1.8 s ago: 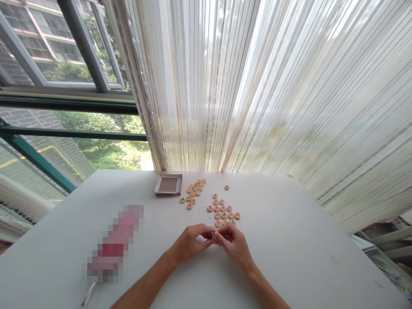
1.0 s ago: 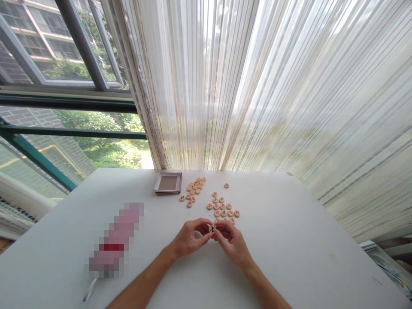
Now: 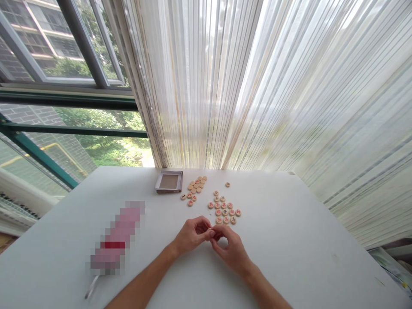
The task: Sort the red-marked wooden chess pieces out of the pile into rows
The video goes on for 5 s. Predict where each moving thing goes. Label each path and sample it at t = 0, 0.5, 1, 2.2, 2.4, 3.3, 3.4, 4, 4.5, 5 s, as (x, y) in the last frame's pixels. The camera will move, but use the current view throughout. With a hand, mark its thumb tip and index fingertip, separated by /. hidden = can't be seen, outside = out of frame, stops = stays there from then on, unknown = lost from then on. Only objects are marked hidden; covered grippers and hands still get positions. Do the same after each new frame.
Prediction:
left hand: (214, 234)/(212, 230) (212, 225)/(214, 231) (214, 234)/(216, 223) (216, 239)/(219, 232) (215, 239)/(217, 232) (213, 233)/(215, 223) (213, 233)/(215, 224) (213, 234)/(211, 230) (210, 226)/(211, 231) (213, 231)/(213, 226)
right hand: (213, 238)/(210, 233) (213, 236)/(212, 232) (216, 232)/(215, 226) (216, 231)/(219, 234) (218, 228)/(218, 232) (216, 232)/(214, 225) (216, 232)/(214, 225) (214, 237)/(210, 234) (213, 238)/(211, 232) (216, 235)/(212, 228)

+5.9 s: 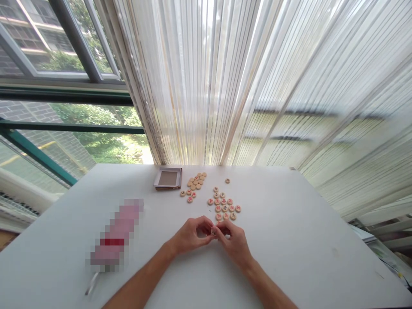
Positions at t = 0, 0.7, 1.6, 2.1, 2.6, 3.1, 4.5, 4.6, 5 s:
round wooden chess piece with dark marking: (214, 231) (201, 207) (204, 202) stops
round wooden chess piece with dark marking: (182, 194) (182, 194) (182, 194) (183, 193) (182, 193) (202, 217) (213, 250) stops
left hand: (214, 237)/(216, 230) (200, 211)/(201, 205) (204, 205)/(203, 199) (189, 196)/(189, 191) (183, 195)/(182, 190) (204, 221)/(202, 210) (212, 255)/(214, 244) (212, 256)/(215, 243) (214, 260)/(216, 244)
right hand: (215, 228)/(215, 231) (220, 227)/(217, 222) (221, 229)/(216, 227) (222, 228)/(217, 226) (222, 227)/(218, 225) (218, 230)/(215, 225) (218, 256)/(214, 246) (220, 255)/(214, 246) (216, 256)/(214, 249)

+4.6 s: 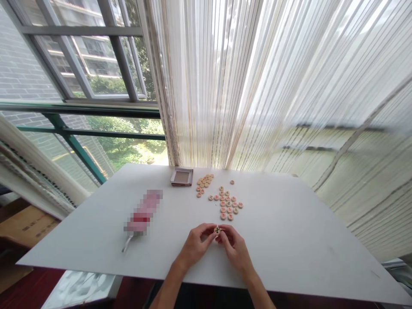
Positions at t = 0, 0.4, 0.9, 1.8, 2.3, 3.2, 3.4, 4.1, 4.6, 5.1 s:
left hand: (216, 234)/(219, 226) (217, 237)/(220, 227) (218, 240)/(220, 234) (214, 232)/(217, 226) (218, 233)/(216, 230) (212, 226)/(215, 231) (215, 230)/(217, 227) (216, 235)/(219, 226) stops
right hand: (222, 232)/(218, 228) (219, 234)/(217, 230) (220, 231)/(219, 237) (220, 233)/(218, 230) (217, 236)/(216, 230) (215, 237)/(214, 232) (217, 235)/(216, 230) (219, 232)/(218, 230) (218, 234)/(219, 236) (222, 230)/(219, 231)

